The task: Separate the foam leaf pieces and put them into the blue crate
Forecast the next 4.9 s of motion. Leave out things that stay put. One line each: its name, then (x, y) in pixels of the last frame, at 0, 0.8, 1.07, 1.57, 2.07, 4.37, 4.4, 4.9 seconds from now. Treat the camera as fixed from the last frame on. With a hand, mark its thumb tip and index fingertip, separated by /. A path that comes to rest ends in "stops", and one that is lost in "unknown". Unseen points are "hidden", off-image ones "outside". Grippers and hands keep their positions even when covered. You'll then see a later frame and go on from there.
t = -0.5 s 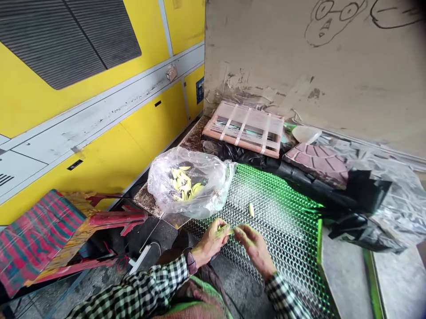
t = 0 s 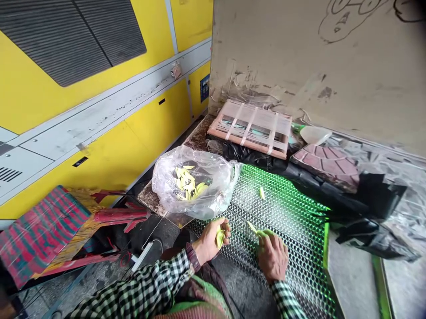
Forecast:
bunch of yellow foam leaves: (220, 237) (236, 230) (228, 222) (227, 222) (233, 231) hidden hidden hidden
bunch of yellow foam leaves: hidden hidden hidden hidden hidden (178, 170) (179, 170) (222, 215)
left hand: (224, 219)/(226, 221) (237, 224)/(234, 228) (232, 218)/(228, 223) (236, 222)/(233, 226) (235, 220)/(238, 224) (181, 166)/(186, 167) (182, 167)/(187, 168) (224, 212)/(228, 207)
right hand: (262, 238)/(258, 232) (245, 235)/(242, 238) (249, 229)/(248, 234) unknown

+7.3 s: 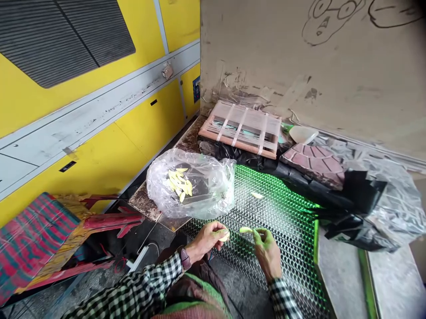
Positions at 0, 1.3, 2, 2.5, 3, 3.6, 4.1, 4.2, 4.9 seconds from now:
bunch of yellow foam leaves: hidden hidden (186, 187) (181, 184) (180, 184) (183, 194) (183, 196) (184, 196) (218, 227)
left hand: (231, 231)/(227, 234) (221, 242)/(221, 246) (177, 197)/(183, 186) (175, 192)/(181, 181) (181, 185)/(184, 180) (183, 185)/(184, 190) (182, 184)/(184, 190) (182, 184)/(184, 190) (220, 208)/(215, 215)

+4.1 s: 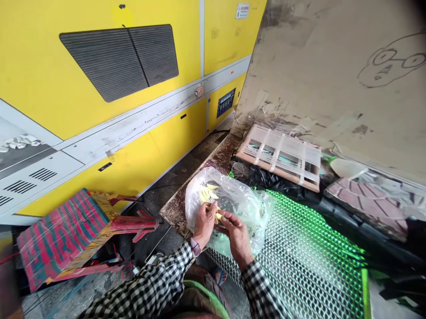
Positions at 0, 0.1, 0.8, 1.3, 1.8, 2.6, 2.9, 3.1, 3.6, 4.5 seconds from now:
bunch of yellow foam leaves: (217, 215) (218, 215) (258, 257) (273, 269) (279, 269) (275, 272) (268, 267) (274, 270) (264, 272) (262, 264)
left hand: (216, 202)/(215, 208) (216, 202)/(215, 208) (260, 237)/(252, 242) (277, 252)/(266, 257) (286, 254)/(274, 259) (290, 262)/(276, 266) (276, 251)/(268, 261) (280, 256)/(273, 268) (273, 259)/(268, 265) (268, 262)/(265, 258)
right hand: (221, 215)/(218, 213) (226, 217)/(224, 214) (272, 265)/(264, 259) (292, 267)/(286, 265) (294, 280)/(285, 277) (292, 279)/(285, 280) (294, 280)/(288, 276) (289, 280)/(284, 272) (298, 277)/(293, 281) (288, 274)/(290, 286)

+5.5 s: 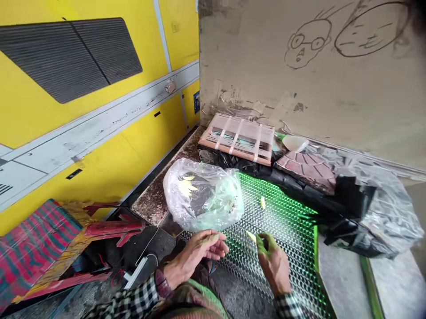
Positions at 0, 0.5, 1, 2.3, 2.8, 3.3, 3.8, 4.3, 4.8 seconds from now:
bunch of yellow foam leaves: hidden hidden hidden (190, 188) (188, 187) (187, 185) (185, 183) (169, 180) (162, 177)
left hand: (219, 230)/(224, 235) (193, 186)/(201, 177) (192, 197)/(200, 187) (189, 182)/(188, 184) (189, 180)/(190, 180) (195, 197)/(196, 191) (184, 182)/(186, 184) (172, 172)/(176, 177) (167, 167)/(172, 178)
right hand: (258, 238)/(257, 239) (203, 190)/(199, 183) (203, 186)/(202, 185) (203, 184)/(203, 185) (202, 185)/(201, 186) (202, 186)/(202, 186) (203, 185)/(203, 186) (202, 188)/(202, 182) (178, 190)/(176, 191)

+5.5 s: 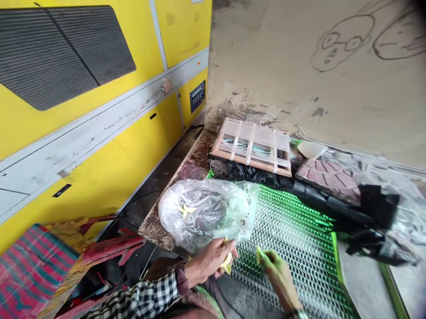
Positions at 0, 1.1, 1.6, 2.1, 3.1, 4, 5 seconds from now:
clear plastic bag: (206, 214) (206, 214) (206, 214) (221, 207) (224, 207) (223, 211) (223, 211)
bunch of yellow foam leaves: hidden (252, 271) (263, 273) (237, 222) (246, 241) (243, 256) (243, 252)
right hand: (262, 249)/(262, 259) (281, 276)/(275, 273) (272, 276)/(263, 270) (282, 258)/(280, 262) (273, 252)/(271, 252) (261, 271)/(257, 267) (259, 262)/(255, 255)

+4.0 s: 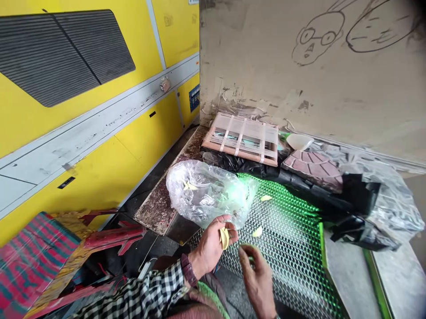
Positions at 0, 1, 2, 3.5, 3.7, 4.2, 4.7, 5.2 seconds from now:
bunch of yellow foam leaves: (190, 186) (190, 186) (190, 186) (185, 187) (183, 186) (182, 186) (175, 187) (178, 197)
yellow foam leaf: hidden hidden hidden hidden hidden (202, 188) (259, 238) (257, 220)
left hand: (226, 224)/(228, 217) (226, 221)/(227, 214) (250, 233)/(256, 229) (185, 189)/(185, 187) (183, 187)/(183, 186) (179, 189)/(183, 186) (176, 189)/(179, 187) (180, 197)/(182, 196)
right hand: (241, 249)/(239, 248) (240, 243)/(238, 239) (243, 243)/(240, 243) (195, 194)/(195, 194) (191, 192)/(194, 193) (201, 188)/(203, 192) (257, 235)/(259, 237) (182, 204)/(182, 200)

